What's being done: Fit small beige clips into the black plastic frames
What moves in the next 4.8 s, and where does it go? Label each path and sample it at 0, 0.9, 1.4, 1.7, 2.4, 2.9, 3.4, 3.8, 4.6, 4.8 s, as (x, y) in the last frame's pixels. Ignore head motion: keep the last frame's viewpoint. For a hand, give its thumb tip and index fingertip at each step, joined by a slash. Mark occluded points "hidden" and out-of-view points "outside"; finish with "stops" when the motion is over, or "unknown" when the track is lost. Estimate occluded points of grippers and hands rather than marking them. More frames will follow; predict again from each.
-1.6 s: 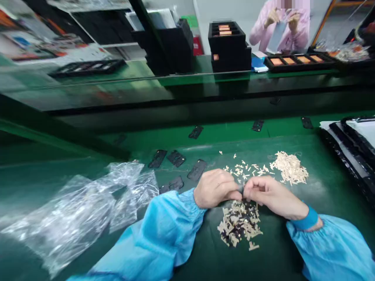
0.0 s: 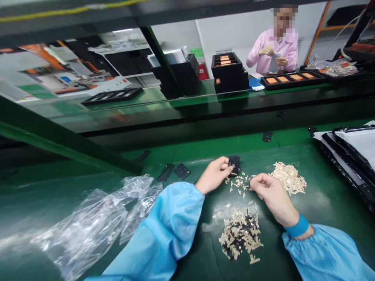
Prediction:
black plastic frame: (234, 165) (227, 176) stops
small beige and black clip: (250, 183) (241, 187) (246, 187) (247, 190) (245, 193) (246, 190) (246, 189) (247, 189) (245, 187) (246, 185)
left hand: (233, 166)/(232, 167) (239, 173)/(231, 182) (238, 174)/(230, 180) (239, 178)/(231, 185) (239, 179)/(230, 186) (239, 179)/(230, 186) (239, 179)/(229, 186) (239, 179)/(230, 186) (240, 177)/(231, 185) (237, 174)/(229, 182)
right hand: (249, 184)/(252, 187) (249, 189)/(245, 184) (247, 186)/(250, 189) (249, 191)/(253, 194) (250, 192)/(251, 197) (247, 191)/(249, 194) (247, 189)/(250, 192) (248, 191)/(251, 193) (244, 186)/(250, 192) (249, 180)/(249, 188)

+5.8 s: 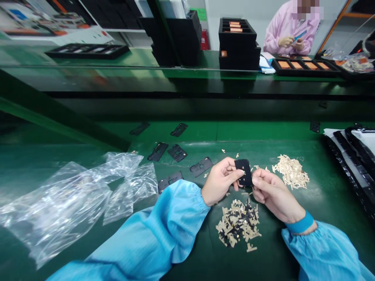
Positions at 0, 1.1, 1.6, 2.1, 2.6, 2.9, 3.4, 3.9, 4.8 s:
left hand: (246, 171)/(239, 171) (245, 169)/(240, 163) (245, 169)/(240, 164) (245, 168)/(240, 163) (245, 167)/(239, 164) (244, 168)/(238, 165) (246, 169)/(237, 166) (247, 172)/(238, 168) (248, 172)/(240, 169)
right hand: (252, 178)/(256, 184) (259, 175)/(259, 175) (259, 176)/(258, 181) (258, 177)/(256, 181) (250, 184)/(250, 163) (252, 183)/(252, 168) (255, 173)/(257, 170) (257, 172)/(256, 174) (255, 173)/(256, 176)

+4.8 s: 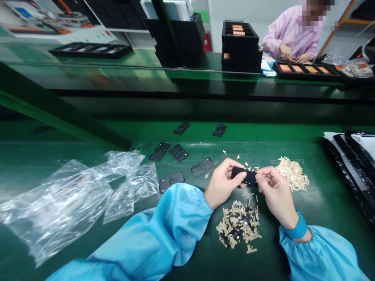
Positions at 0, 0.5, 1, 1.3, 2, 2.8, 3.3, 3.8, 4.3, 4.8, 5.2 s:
black plastic frame: (244, 176) (244, 177) (244, 178) (240, 180) (290, 119) stops
small beige and black clip: hidden hidden hidden hidden (250, 199) (252, 188) (251, 180) stops
left hand: (249, 174)/(241, 170) (249, 174)/(242, 170) (249, 175)/(243, 171) (251, 177)/(248, 171) (241, 161)/(244, 162) (251, 195)/(250, 188) (249, 179)/(250, 179) (248, 181)/(251, 183) (242, 169)/(246, 177) (247, 174)/(251, 178) (248, 180)/(248, 182)
right hand: (256, 174)/(257, 177) (256, 175)/(257, 177) (256, 174)/(257, 178) (253, 182)/(257, 181) (254, 201)/(252, 202) (253, 188)/(256, 194) (251, 182)/(253, 186) (250, 180)/(252, 185) (257, 181)/(257, 181) (254, 181)/(255, 183) (252, 181)/(254, 184)

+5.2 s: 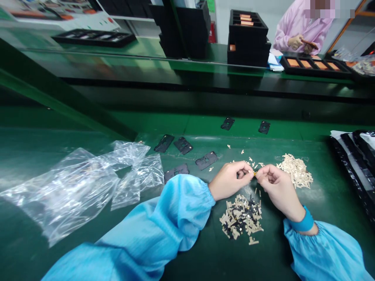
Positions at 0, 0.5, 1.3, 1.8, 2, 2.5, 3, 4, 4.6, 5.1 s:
black plastic frame: (227, 123) (227, 123) (227, 123) (227, 123) (227, 123) (227, 123) (227, 123) hidden (256, 165) (245, 166)
small beige and black clip: (255, 173) (254, 172) (255, 170) (262, 167) (260, 170) (251, 174) (252, 175) (262, 171) (253, 175) (251, 179)
left hand: (252, 175)/(252, 177) (251, 174)/(251, 177) (253, 173)/(250, 175) (247, 163)/(255, 172) (248, 170)/(253, 167) (250, 167)/(247, 174) (250, 170)/(248, 178) (256, 130)/(258, 130) (252, 163)/(241, 166) (250, 165)/(236, 168)
right hand: (256, 176)/(257, 179) (257, 177)/(253, 179) (254, 171)/(257, 177) (264, 168)/(265, 170) (264, 172)/(262, 174) (257, 178)/(252, 176) (251, 176)/(255, 180) (263, 167)/(263, 172) (255, 177)/(257, 178) (253, 181)/(255, 182)

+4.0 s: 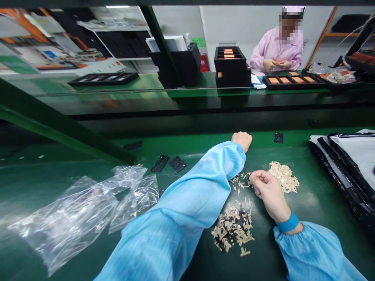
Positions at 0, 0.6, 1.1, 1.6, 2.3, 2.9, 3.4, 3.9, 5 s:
black plastic frame: hidden (234, 175) (224, 177) stops
small beige and black clip: (249, 180) (241, 185) (240, 189) (240, 190) (239, 189) (240, 190) (239, 189) (238, 189) (241, 184)
left hand: (245, 142)/(247, 142) (239, 173)/(231, 178) (237, 175)/(226, 180) (237, 176)/(226, 181) (237, 176)/(225, 181) (238, 177)/(225, 180) (237, 176)/(225, 180) (237, 175)/(226, 180) (236, 175)/(230, 178)
right hand: (248, 176)/(251, 181) (242, 186)/(245, 188) (242, 191)/(244, 192) (241, 192)/(243, 193) (239, 190)/(243, 192) (240, 191)/(243, 193) (239, 189)/(243, 192) (236, 188)/(243, 192) (240, 184)/(245, 190)

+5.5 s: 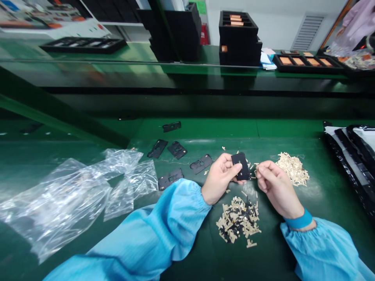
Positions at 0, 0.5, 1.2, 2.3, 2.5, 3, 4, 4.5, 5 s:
black plastic frame: (240, 166) (237, 165) (238, 166) (240, 170) (241, 171) (242, 172) (242, 173) stops
small beige and black clip: (255, 167) (249, 176) (247, 178) (253, 172) (253, 173) (254, 174) (255, 172) (255, 174) (257, 171)
left hand: (244, 165)/(237, 165) (242, 162)/(234, 164) (241, 162)/(233, 166) (245, 168)/(241, 165) (246, 169)/(241, 166) (246, 169)/(240, 167) (248, 173)/(240, 170) (246, 176)/(245, 174) (249, 173)/(244, 169)
right hand: (260, 166)/(259, 171) (255, 177)/(253, 178) (253, 180)/(252, 184) (256, 177)/(256, 162) (249, 184)/(250, 159) (252, 180)/(250, 165) (258, 171)/(257, 170) (259, 172)/(257, 178) (262, 170)/(259, 172)

